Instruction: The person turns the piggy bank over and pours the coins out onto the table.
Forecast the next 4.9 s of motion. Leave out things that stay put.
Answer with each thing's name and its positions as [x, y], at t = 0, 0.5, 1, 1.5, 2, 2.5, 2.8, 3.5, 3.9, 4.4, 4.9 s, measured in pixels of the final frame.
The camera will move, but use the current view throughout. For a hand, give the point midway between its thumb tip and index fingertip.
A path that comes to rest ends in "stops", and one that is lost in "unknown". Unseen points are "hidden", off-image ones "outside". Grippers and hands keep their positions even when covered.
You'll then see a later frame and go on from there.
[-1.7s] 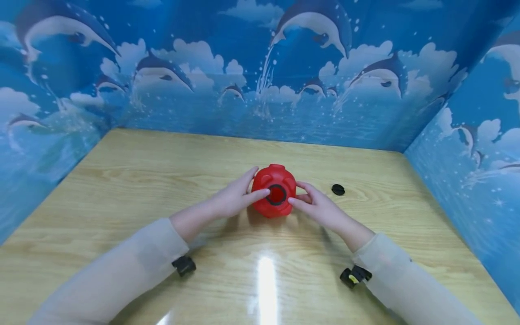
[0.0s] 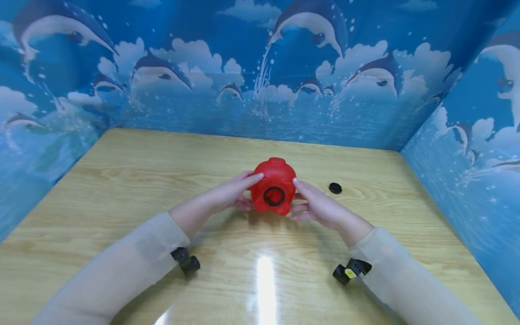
left hand: [261, 175] [262, 174] [267, 173] [268, 170] [269, 171] [272, 172] [271, 173] [270, 174] [272, 178] [275, 180] [276, 181]
right hand: [290, 183] [290, 180] [292, 177] [292, 175] [289, 172] [289, 173] [289, 172] [288, 173] [288, 177] stops

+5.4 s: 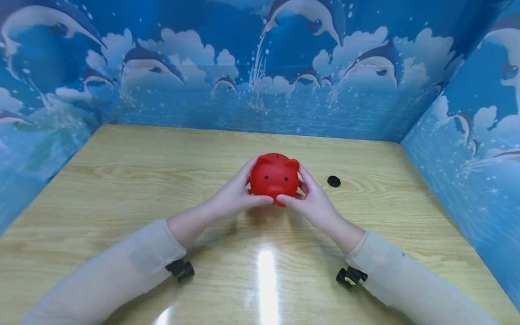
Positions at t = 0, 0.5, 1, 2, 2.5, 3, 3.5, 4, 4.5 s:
red piggy bank: [275, 179] [275, 165] [272, 167] [275, 158] [269, 163] [269, 161] [270, 162] [270, 162] [270, 157]
left hand: [270, 177] [270, 165] [269, 163] [268, 156] [263, 156] [263, 152] [262, 153] [262, 151] [263, 148]
right hand: [283, 175] [281, 165] [282, 162] [283, 154] [277, 157] [278, 154] [276, 153] [278, 152] [280, 149]

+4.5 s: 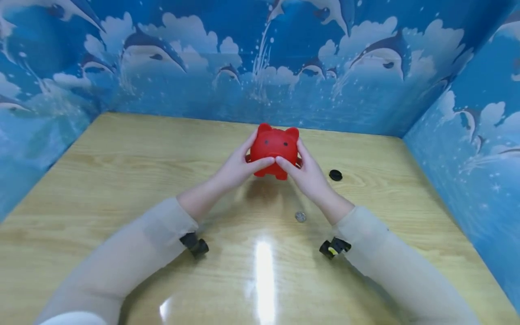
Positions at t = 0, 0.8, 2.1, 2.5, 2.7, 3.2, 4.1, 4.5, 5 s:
red piggy bank: [274, 151] [271, 151] [274, 147] [273, 146] [273, 149] [276, 146] [275, 152] [280, 140] [273, 155]

